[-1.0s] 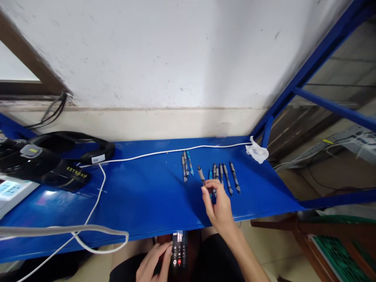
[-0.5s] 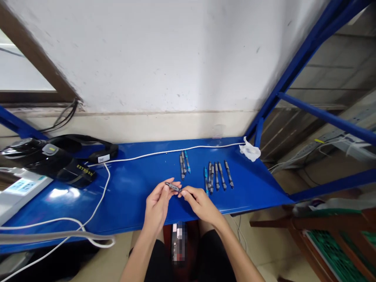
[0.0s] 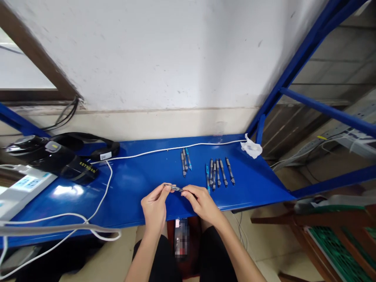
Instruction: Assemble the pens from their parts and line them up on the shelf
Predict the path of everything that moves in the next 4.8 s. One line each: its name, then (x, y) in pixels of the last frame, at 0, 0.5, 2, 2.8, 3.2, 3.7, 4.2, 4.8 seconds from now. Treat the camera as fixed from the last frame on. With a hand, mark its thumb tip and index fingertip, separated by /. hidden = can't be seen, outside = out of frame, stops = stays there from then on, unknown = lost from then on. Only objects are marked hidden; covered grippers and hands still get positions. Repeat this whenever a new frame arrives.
grey retractable pen: (176, 189) (177, 192) (163, 181) (162, 183) (176, 186) (167, 186) (170, 181) (171, 184)
left hand: (169, 185)/(168, 184) (173, 187)/(169, 185) (157, 181)/(158, 176) (166, 183)/(157, 177) (180, 189)/(179, 185) (169, 185)/(170, 184) (170, 186)/(176, 182) (170, 187)/(171, 183)
right hand: (183, 192)/(179, 197) (181, 194)/(184, 199) (184, 190)/(179, 189) (183, 192)/(183, 192) (184, 193)/(185, 193) (187, 225)/(185, 222) (178, 238)/(188, 226) (179, 237)/(188, 226)

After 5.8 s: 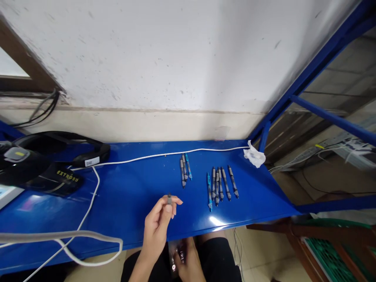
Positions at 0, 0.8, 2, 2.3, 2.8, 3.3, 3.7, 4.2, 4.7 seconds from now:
grey retractable pen: (169, 201) (176, 223) (175, 202) (174, 202) (175, 209) (179, 211) (234, 201) (254, 196) (271, 193)
left hand: (170, 205)/(176, 201) (179, 215)/(179, 221) (162, 202)/(166, 197) (162, 203)/(165, 196) (164, 208)/(169, 205) (164, 210)/(171, 207) (172, 212)/(178, 203) (180, 190)/(178, 182) (180, 175)/(180, 170)
right hand: (176, 250)/(180, 240) (201, 226)/(195, 222) (190, 209)/(190, 203) (188, 211)/(187, 207) (194, 209)/(191, 219) (194, 215)/(191, 219) (256, 190)/(247, 192) (283, 193)/(282, 204) (295, 188)/(286, 194)

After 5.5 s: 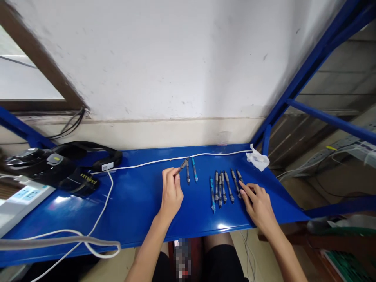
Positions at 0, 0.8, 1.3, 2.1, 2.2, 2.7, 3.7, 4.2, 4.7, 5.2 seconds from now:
grey retractable pen: (241, 182) (234, 181) stops
grey retractable pen: (182, 167) (172, 154) (169, 159) (168, 159) (168, 159) (166, 159) (165, 156) (170, 158) stops
left hand: (178, 177)/(180, 169) (166, 156)/(170, 151) (168, 155)/(168, 155) (166, 156)/(167, 153) (166, 156)/(165, 156) (161, 153)/(158, 159) (161, 152)/(162, 152) (168, 156)/(171, 153) (168, 157)/(168, 154) (168, 157)/(167, 155)
right hand: (242, 193)/(239, 182) (173, 157)/(172, 164) (170, 163)/(170, 171) (173, 162)/(170, 166) (173, 163)/(171, 167) (174, 165)/(173, 164) (173, 164)/(174, 163) (174, 163)/(175, 165) (173, 163)/(174, 163) (173, 163)/(174, 167)

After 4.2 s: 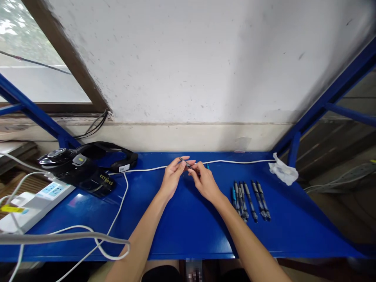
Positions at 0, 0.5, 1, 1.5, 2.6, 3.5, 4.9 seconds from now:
grey retractable pen: (187, 164) (185, 163) (187, 163) (186, 163) (191, 163) (277, 201) (269, 202)
grey retractable pen: (202, 168) (202, 168) (202, 168) (202, 168) (202, 168) (200, 178) (194, 171)
left hand: (186, 162)/(188, 159) (186, 163)/(185, 159) (186, 163)/(184, 160) (185, 163)/(185, 160) (182, 162)/(185, 158) (203, 181)/(203, 179) (192, 172)/(197, 172)
right hand: (191, 170)/(192, 172) (190, 170)/(191, 170) (190, 170)/(191, 174) (192, 168)/(190, 175) (199, 163)/(197, 164) (307, 193)/(299, 210) (191, 276)/(196, 255)

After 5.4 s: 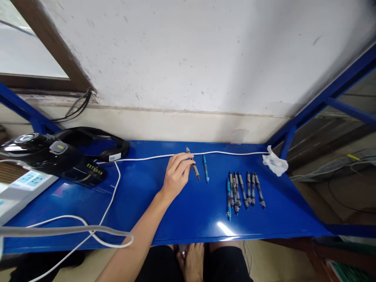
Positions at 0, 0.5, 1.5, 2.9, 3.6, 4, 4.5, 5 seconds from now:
grey retractable pen: (193, 163) (190, 159) (184, 163) (182, 162) (171, 157) (170, 155) (184, 161) (185, 160)
left hand: (189, 164)/(196, 164) (193, 162)/(192, 156) (182, 154)/(184, 150) (182, 156)/(178, 158) (167, 149)/(166, 149) (165, 148)/(165, 146) (182, 155)/(184, 152) (182, 156)/(183, 151)
right hand: (177, 260)/(179, 240) (180, 258)/(179, 237) (186, 162)/(183, 169) (186, 165)/(185, 165) (187, 165)/(183, 166) (187, 165)/(184, 165) (187, 166)/(190, 167) (188, 165)/(187, 167)

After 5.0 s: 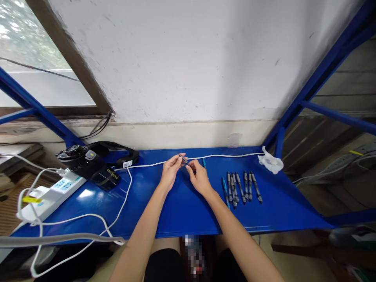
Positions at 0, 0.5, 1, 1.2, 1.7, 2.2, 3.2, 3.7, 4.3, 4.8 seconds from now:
grey retractable pen: (250, 186) (250, 186) (250, 186) (250, 186) (250, 186) (250, 186) (250, 186) (250, 186) (250, 186) (241, 184)
grey retractable pen: (256, 187) (256, 187) (256, 187) (256, 187) (256, 187) (256, 187) (256, 187) (256, 187) (256, 187) (245, 183)
grey retractable pen: (184, 161) (183, 159) (183, 160) (183, 160) (182, 160) (181, 160) (257, 184) (284, 196) (276, 188) (248, 183)
turquoise retractable pen: (204, 164) (204, 164) (204, 164) (204, 164) (204, 164) (204, 164) (204, 164) (206, 169) (196, 161) (194, 160)
left hand: (182, 158)/(184, 154) (182, 158)/(184, 155) (181, 157)/(183, 155) (180, 157)/(181, 155) (179, 156)/(180, 154) (179, 157)/(179, 155) (206, 180)/(209, 174) (197, 172)/(199, 170) (193, 165)/(194, 164) (194, 166)/(195, 165)
right hand: (188, 166)/(188, 168) (188, 166)/(187, 169) (187, 166)/(186, 170) (187, 166)/(186, 170) (187, 166)/(186, 171) (186, 164)/(185, 172) (282, 173)/(275, 188) (324, 191)/(314, 209) (270, 195)/(270, 182) (242, 192)/(244, 176)

